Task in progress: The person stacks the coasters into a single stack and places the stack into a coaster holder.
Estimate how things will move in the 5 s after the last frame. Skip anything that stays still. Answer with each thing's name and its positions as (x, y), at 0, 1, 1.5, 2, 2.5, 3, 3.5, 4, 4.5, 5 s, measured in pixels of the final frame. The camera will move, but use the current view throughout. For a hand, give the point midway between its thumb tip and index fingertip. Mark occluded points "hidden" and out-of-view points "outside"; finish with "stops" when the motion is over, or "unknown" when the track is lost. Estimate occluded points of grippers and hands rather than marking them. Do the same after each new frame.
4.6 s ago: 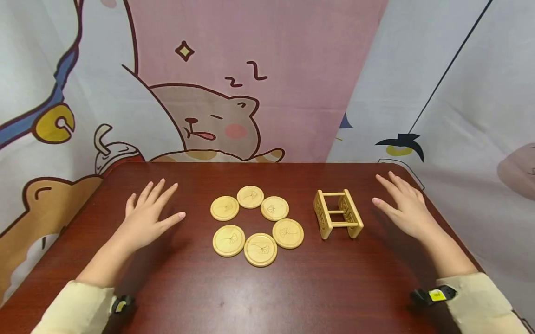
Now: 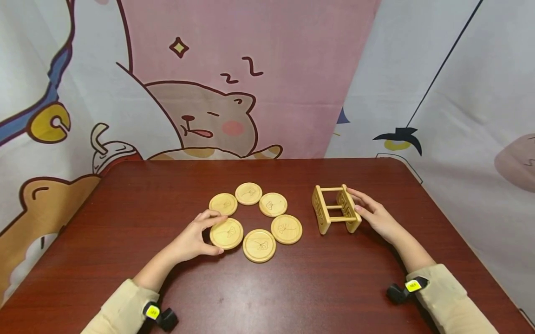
round wooden coaster: (227, 233) (241, 236) (247, 239) (253, 241) (257, 243) stops
left hand: (231, 236) (244, 239) (251, 241) (256, 243) (262, 245) (263, 246) (263, 246) (263, 246) (257, 235) (243, 217)

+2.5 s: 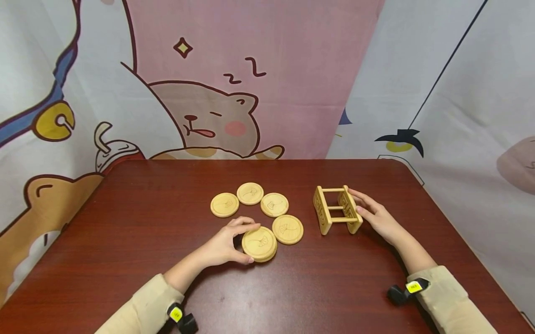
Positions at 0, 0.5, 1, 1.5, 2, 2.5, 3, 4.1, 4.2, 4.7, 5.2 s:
left hand: (263, 244) (264, 246) (264, 246) (264, 245) (259, 235) (244, 216) (232, 205) stops

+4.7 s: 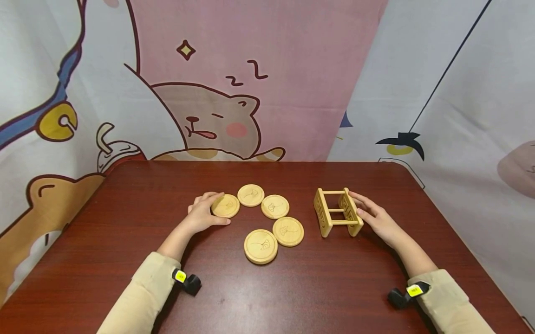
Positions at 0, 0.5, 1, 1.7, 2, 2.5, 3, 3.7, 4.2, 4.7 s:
round wooden coaster: (225, 206) (225, 206) (224, 205) (227, 204) (232, 205) (241, 212) (248, 220) (256, 233) (258, 239) (260, 241)
left hand: (233, 207) (232, 206) (231, 206) (235, 205) (240, 207) (247, 214) (255, 222) (263, 235) (266, 242) (267, 244)

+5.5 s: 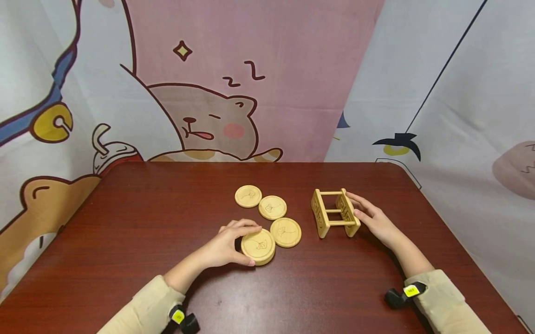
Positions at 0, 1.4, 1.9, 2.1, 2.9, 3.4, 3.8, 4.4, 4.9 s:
left hand: (265, 247) (251, 216) (246, 206) (245, 202) (247, 196) stops

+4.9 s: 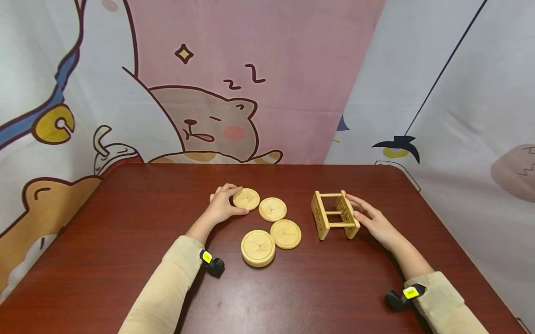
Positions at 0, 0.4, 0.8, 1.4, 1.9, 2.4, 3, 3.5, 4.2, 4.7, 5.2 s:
round wooden coaster: (246, 199) (244, 198) (244, 199) (244, 205) (245, 210) (248, 217) (251, 228) (254, 237) (256, 242) stops
left hand: (251, 199) (249, 199) (248, 200) (248, 206) (249, 211) (252, 218) (255, 231) (258, 239) (260, 244) stops

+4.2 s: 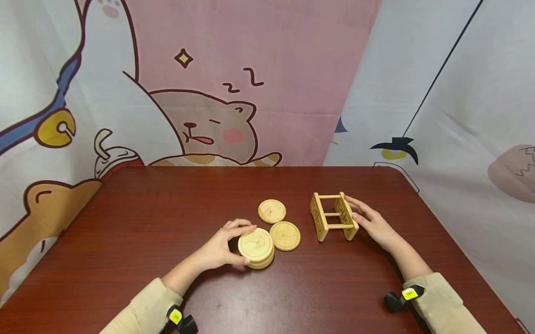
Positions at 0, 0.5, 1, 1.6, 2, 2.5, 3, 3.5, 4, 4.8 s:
left hand: (259, 246) (259, 248) (259, 248) (259, 248) (259, 240) (260, 228) (261, 211) (267, 208) (272, 210) (276, 212)

